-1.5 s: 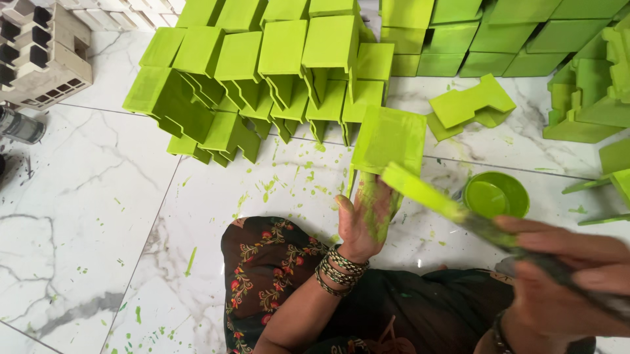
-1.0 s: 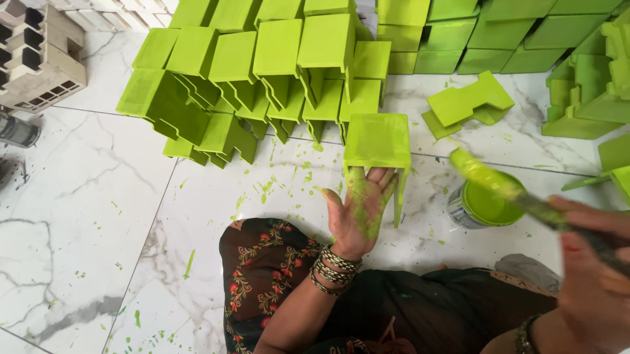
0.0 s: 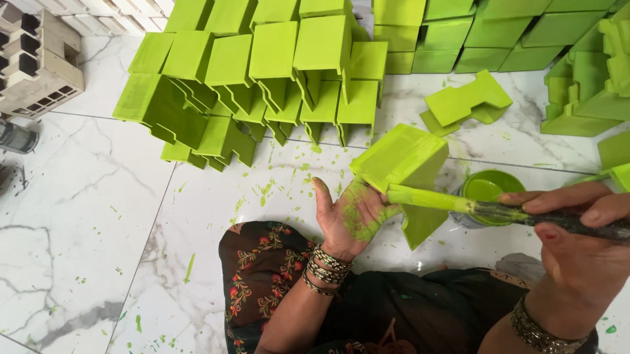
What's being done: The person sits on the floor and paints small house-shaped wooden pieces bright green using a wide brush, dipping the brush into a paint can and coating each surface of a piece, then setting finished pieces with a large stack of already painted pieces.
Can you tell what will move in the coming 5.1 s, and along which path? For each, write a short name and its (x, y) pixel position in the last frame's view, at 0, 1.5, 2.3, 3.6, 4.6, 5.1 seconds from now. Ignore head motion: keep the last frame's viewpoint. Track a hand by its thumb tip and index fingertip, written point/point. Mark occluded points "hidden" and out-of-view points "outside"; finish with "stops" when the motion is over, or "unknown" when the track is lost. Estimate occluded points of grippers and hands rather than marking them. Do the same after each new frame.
green house-shaped wooden piece: (404, 172) (408, 183) (402, 179) (393, 172) (386, 169) (382, 170)
wide paintbrush with dark handle: (507, 211) (509, 206) (529, 197) (525, 193) (542, 193) (543, 182)
left hand: (310, 181)/(384, 162) (311, 175)/(382, 166) (307, 171)/(376, 160) (299, 171)/(361, 161) (293, 166)/(356, 153) (288, 167)/(350, 150)
right hand: (546, 220)/(579, 222) (532, 210)/(568, 208) (548, 200)/(589, 196) (523, 199)/(553, 186) (563, 197)/(597, 191) (549, 187)/(583, 183)

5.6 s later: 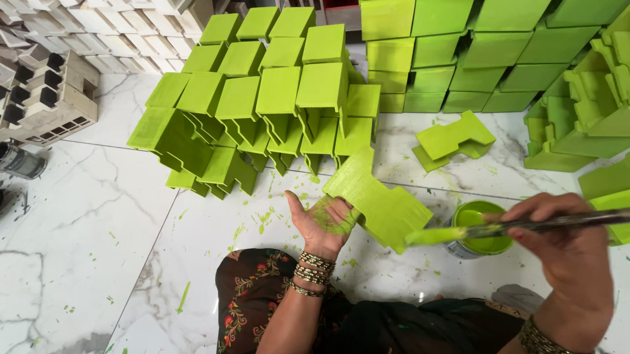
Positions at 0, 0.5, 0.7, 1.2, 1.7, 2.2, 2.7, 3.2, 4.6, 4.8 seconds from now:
green house-shaped wooden piece: (373, 197) (364, 201) (360, 202) (355, 200) (355, 210) (367, 222) (368, 221) (368, 217) (351, 205) (351, 206)
wide paintbrush with dark handle: (517, 227) (533, 213) (515, 208) (532, 221) (519, 210) (508, 218) (516, 224) (519, 218) (541, 227) (528, 218)
left hand: (284, 193)/(341, 184) (287, 192)/(345, 176) (284, 189)/(342, 171) (280, 192)/(331, 176) (287, 196)/(345, 192) (301, 198)/(361, 197) (302, 198)/(361, 198) (300, 198)/(360, 196) (282, 196)/(336, 193) (283, 197)/(338, 194)
right hand: (514, 235)/(536, 224) (580, 216)/(596, 219) (529, 207)/(550, 208) (539, 220)/(564, 220) (552, 216)/(571, 218) (522, 221)/(557, 228) (531, 224)/(567, 235) (517, 215)/(556, 223) (545, 222)/(570, 229) (562, 228)/(590, 236)

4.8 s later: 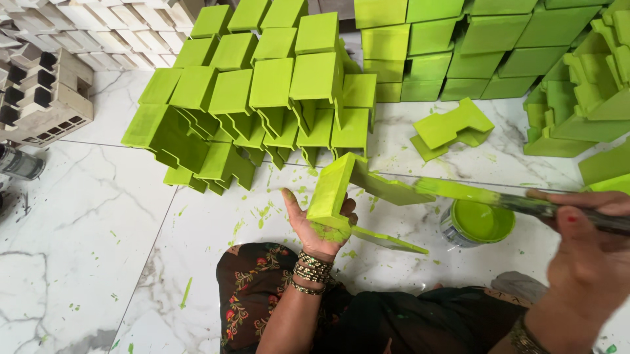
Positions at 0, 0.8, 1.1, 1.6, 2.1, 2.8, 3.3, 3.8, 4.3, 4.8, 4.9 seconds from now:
green house-shaped wooden piece: (349, 199) (373, 196) (389, 205) (390, 217) (398, 220) (395, 200) (406, 213) (414, 220) (422, 227) (429, 232) (431, 237)
wide paintbrush with dark handle: (527, 206) (542, 196) (537, 195) (538, 192) (537, 191) (509, 210) (524, 202) (525, 193) (514, 196) (509, 211) (503, 204)
left hand: (281, 191)/(336, 186) (303, 189)/(361, 182) (314, 185)/(374, 185) (326, 190)/(380, 197) (333, 201)/(386, 203) (346, 209)/(388, 200) (353, 215)/(390, 213) (361, 220)/(397, 219) (367, 228)/(400, 225) (377, 232)/(413, 232) (376, 236)/(408, 234)
right hand: (560, 215)/(589, 222) (564, 203)/(594, 204) (567, 202)/(592, 205) (570, 206)/(595, 205) (575, 205)/(585, 208) (515, 208)/(540, 194) (554, 204)/(570, 191) (534, 195)/(563, 191) (503, 200)/(527, 193) (496, 215)/(516, 204) (495, 204)/(518, 194)

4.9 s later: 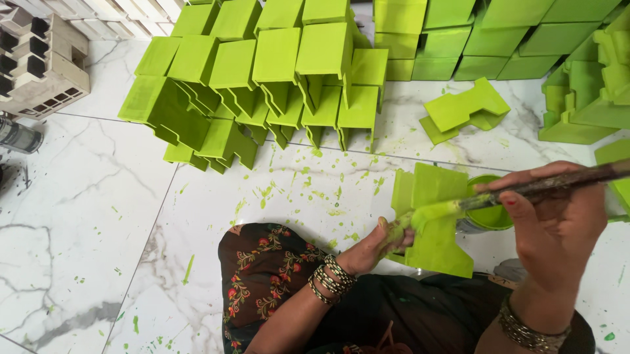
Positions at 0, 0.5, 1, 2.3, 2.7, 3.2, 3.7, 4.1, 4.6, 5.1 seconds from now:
green house-shaped wooden piece: (435, 222) (440, 232) (445, 236) (414, 211) (420, 224) (413, 217) (410, 215) (406, 212) (404, 209) (401, 204)
wide paintbrush with dark handle: (517, 193) (521, 189) (523, 179) (560, 186) (552, 189) (551, 198) (556, 190) (534, 217) (532, 249) (533, 251)
left hand: (380, 219)/(412, 219) (390, 236)/(424, 235) (390, 237)/(424, 234) (337, 191)/(400, 191) (339, 189)/(408, 201) (333, 183)/(403, 193) (333, 181)/(403, 192) (330, 181)/(397, 188) (330, 180)/(395, 187) (326, 178)/(391, 180)
right hand: (508, 193)/(534, 183) (513, 188)/(547, 190) (544, 181)/(574, 176) outside/(619, 196) (627, 197)/(615, 197) outside/(622, 209) outside/(622, 201) (585, 224)/(609, 223) (618, 265)/(596, 265) (615, 267)/(602, 266)

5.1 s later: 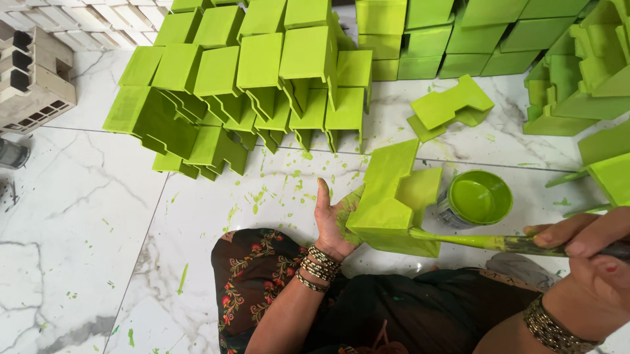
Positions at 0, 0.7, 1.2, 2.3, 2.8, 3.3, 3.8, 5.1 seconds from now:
green house-shaped wooden piece: (392, 203) (384, 196) (385, 198) (382, 197) (380, 198) (362, 184) (354, 166) (331, 171)
wide paintbrush with dark handle: (522, 244) (532, 233) (535, 188) (531, 176) (523, 166) (508, 193) (454, 284) (495, 206)
left hand: (317, 180)/(381, 180) (309, 178)/(369, 175) (313, 181)/(369, 178) (311, 182)/(364, 173) (307, 183)/(360, 174) (299, 184)/(344, 177) (284, 187)/(344, 161) (270, 189)/(312, 174)
right hand: (601, 256)/(589, 255) (598, 231)/(608, 221) (591, 199)/(597, 199) (598, 192)/(591, 185) (536, 169)/(563, 170) (521, 200)/(559, 210) (435, 277)/(476, 279) (483, 194)/(496, 198)

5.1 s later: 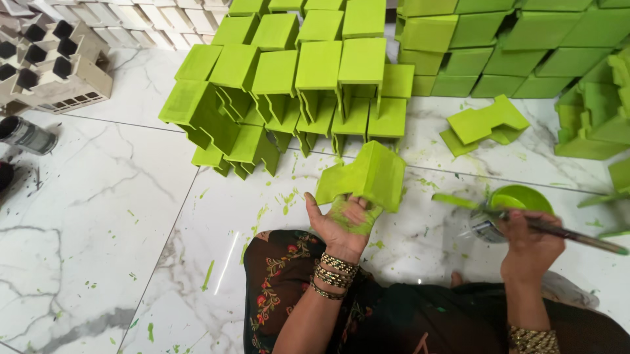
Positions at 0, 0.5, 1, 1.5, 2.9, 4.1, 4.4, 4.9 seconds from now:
green house-shaped wooden piece: (366, 177) (324, 174) (287, 163) (277, 158) (282, 156) (315, 147) (344, 145) (357, 146)
wide paintbrush with dark handle: (527, 222) (511, 228) (506, 228) (500, 229) (500, 215) (569, 223) (562, 220) (559, 217)
left hand: (303, 191)/(346, 179) (272, 190)/(310, 176) (241, 181)/(277, 175) (236, 180)/(272, 169) (261, 194)/(276, 186) (301, 176)/(313, 151) (374, 178)/(347, 148) (331, 180)/(341, 148)
right hand: (515, 210)/(527, 215) (502, 220)/(511, 226) (501, 224)/(510, 228) (501, 226)/(507, 231) (521, 223)/(527, 222) (569, 224)/(588, 228) (564, 226)/(577, 226) (570, 220)/(584, 223)

